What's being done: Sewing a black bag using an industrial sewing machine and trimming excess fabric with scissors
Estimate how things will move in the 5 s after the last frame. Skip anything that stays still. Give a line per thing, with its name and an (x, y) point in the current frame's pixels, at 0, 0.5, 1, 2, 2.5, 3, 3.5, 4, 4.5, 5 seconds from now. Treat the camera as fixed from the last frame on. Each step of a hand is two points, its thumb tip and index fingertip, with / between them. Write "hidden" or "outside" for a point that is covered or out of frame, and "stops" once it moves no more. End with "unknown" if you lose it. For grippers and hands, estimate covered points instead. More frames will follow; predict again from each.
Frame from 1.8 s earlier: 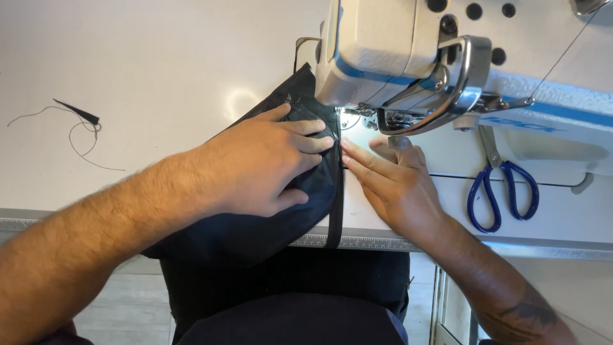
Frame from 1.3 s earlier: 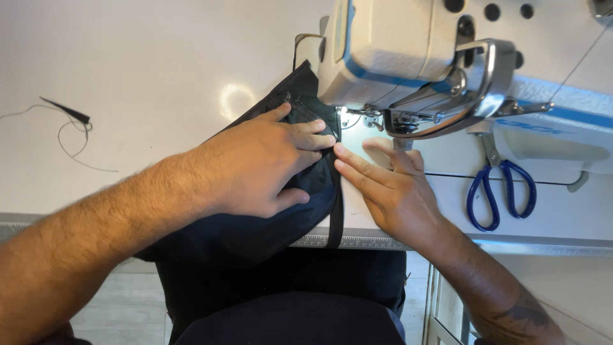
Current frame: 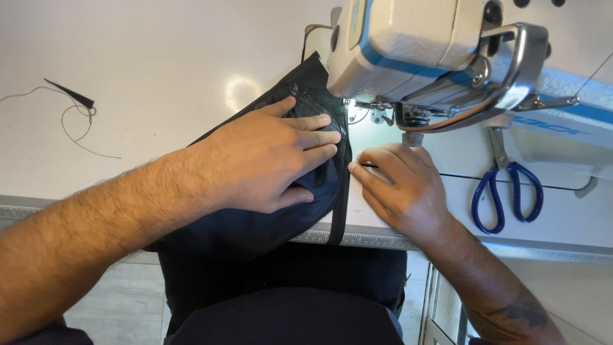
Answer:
black zippered bag: (268, 180) (266, 181) (265, 182) (262, 177) (254, 189) (268, 178) (268, 168) stops
black binding tape: (340, 209) (342, 210) (342, 211) (341, 205) (336, 219) (346, 207) (345, 198) stops
left hand: (309, 198)/(331, 147) (313, 205)/(340, 148) (312, 203)/(328, 158) (311, 199)/(336, 130) (303, 199)/(326, 141) (312, 197)/(334, 138) (314, 197)/(339, 129) (318, 197)/(342, 125) (317, 197)/(341, 131) (317, 201)/(341, 136)
right hand: (363, 170)/(353, 166) (370, 165)/(359, 159) (358, 180)/(336, 166) unknown

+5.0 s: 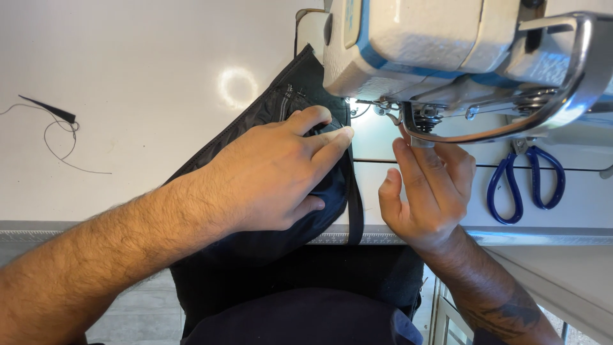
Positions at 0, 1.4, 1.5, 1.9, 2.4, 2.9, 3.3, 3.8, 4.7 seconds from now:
black zippered bag: (268, 177) (264, 172) (264, 173) (263, 177) (258, 177) (256, 175) (259, 179) (255, 173) (253, 171)
left hand: (322, 207)/(343, 136) (314, 193)/(334, 121) (314, 191)/(338, 119) (305, 207)/(340, 161) (319, 206)/(337, 170) (329, 233)/(343, 178) (329, 232)/(344, 177) (323, 244)/(345, 179) (335, 219)/(330, 124)
right hand: (393, 170)/(398, 142) (360, 169)/(349, 146) (360, 168)/(348, 145) (371, 168)/(356, 166) (369, 217)/(350, 199) (379, 191)/(372, 176) (371, 167)/(350, 146) (362, 173)/(347, 144) (361, 173)/(347, 134)

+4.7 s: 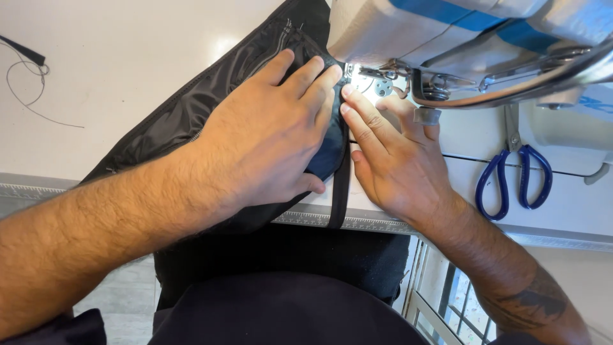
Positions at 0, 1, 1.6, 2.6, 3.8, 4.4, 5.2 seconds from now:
black zippered bag: (244, 134) (242, 127) (240, 121) (236, 113) (233, 101) (229, 97) (226, 86)
black binding tape: (342, 177) (341, 175) (342, 170) (341, 169) (342, 165) stops
left hand: (325, 193)/(330, 92) (325, 177)/(328, 78) (324, 178)/(331, 97) (323, 163)/(332, 100) (318, 160)/(327, 91) (322, 155)/(323, 89) (310, 150)/(322, 75)
right hand: (356, 148)/(346, 105) (352, 145)/(344, 97) (377, 123)/(355, 108) (362, 128)/(345, 107) (359, 129)/(346, 106) (357, 132)/(344, 104) (363, 135)/(353, 110)

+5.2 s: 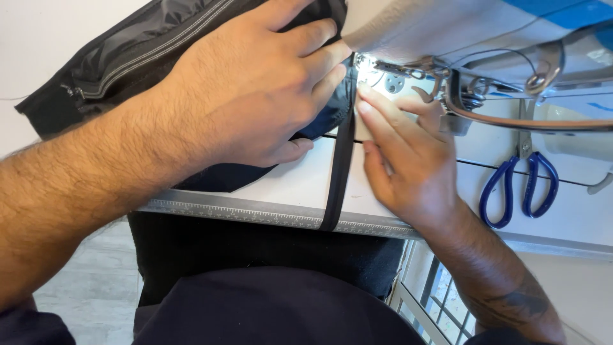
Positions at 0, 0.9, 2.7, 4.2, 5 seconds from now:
black zippered bag: (216, 69) (221, 77) (197, 80) (241, 64) (238, 62)
black binding tape: (341, 165) (336, 178) (337, 173) (329, 175) (326, 173)
left hand: (309, 147)/(327, 62) (313, 135)/(331, 103) (304, 113)/(301, 95) unknown
right hand: (370, 133)/(361, 105) (358, 140)/(347, 117) (355, 134)/(346, 135) (370, 131)/(350, 118) (375, 129)/(351, 106)

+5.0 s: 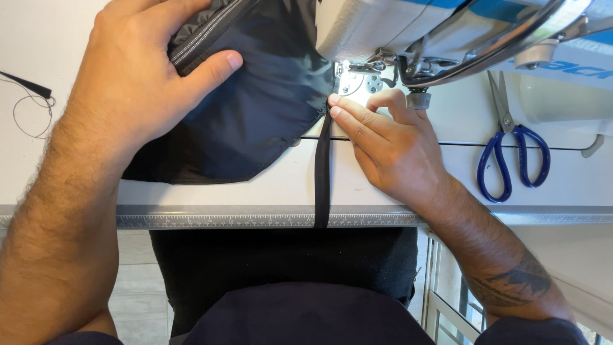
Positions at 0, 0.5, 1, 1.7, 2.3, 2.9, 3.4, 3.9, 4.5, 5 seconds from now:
black zippered bag: (235, 84) (235, 85) (235, 87) (241, 90) (238, 98) (246, 131) (243, 131) (241, 132) (244, 120) (247, 119)
black binding tape: (322, 168) (324, 167) (327, 166) (330, 164) (343, 170) (341, 172) (334, 177) (340, 175) (343, 168) (342, 163)
left hand: (231, 57)/(221, 9) (231, 58)/(218, 15) (232, 61)/(216, 18) (235, 63)/(207, 14) (236, 78)/(198, 15) (231, 118)/(206, 48) (216, 83)/(238, 61) (222, 74)/(236, 83) (220, 113)/(204, 40) (222, 113)/(208, 45)
right hand: (358, 123)/(333, 106) (360, 118)/(333, 102) (360, 117)/(335, 99) (356, 118)/(337, 94) (350, 126)/(344, 117) (355, 139)/(335, 118) (356, 141)/(336, 119) (356, 142)/(341, 110) (371, 127)/(356, 112) (368, 122)/(344, 112)

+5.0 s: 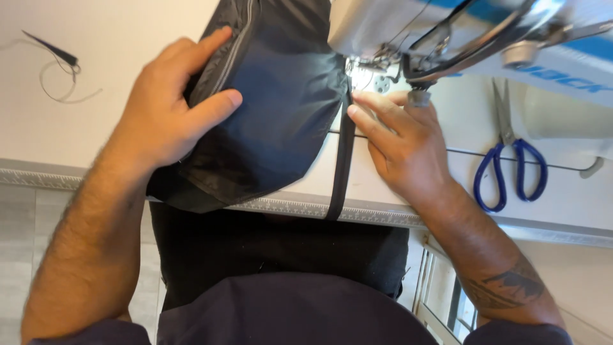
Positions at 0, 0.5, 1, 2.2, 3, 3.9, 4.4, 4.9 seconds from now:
black zippered bag: (257, 105) (255, 104) (261, 95) (258, 94) (250, 94) (253, 102) stops
black binding tape: (344, 158) (331, 163) (326, 167) (321, 166) (318, 168) (318, 170) (316, 169) (320, 164)
left hand: (234, 97)/(227, 32) (242, 98)/(217, 14) (335, 120)/(332, 117) (324, 115)/(326, 117) (325, 127)/(317, 130) (308, 113)/(311, 130) (306, 115)/(314, 127) (235, 117)/(185, 42)
right hand: (372, 120)/(350, 108) (372, 132)/(341, 117) (359, 137)/(337, 130) (369, 133)/(347, 124) (371, 118)/(346, 103) (378, 124)/(348, 101) (377, 125)/(348, 99) (350, 128)/(339, 123)

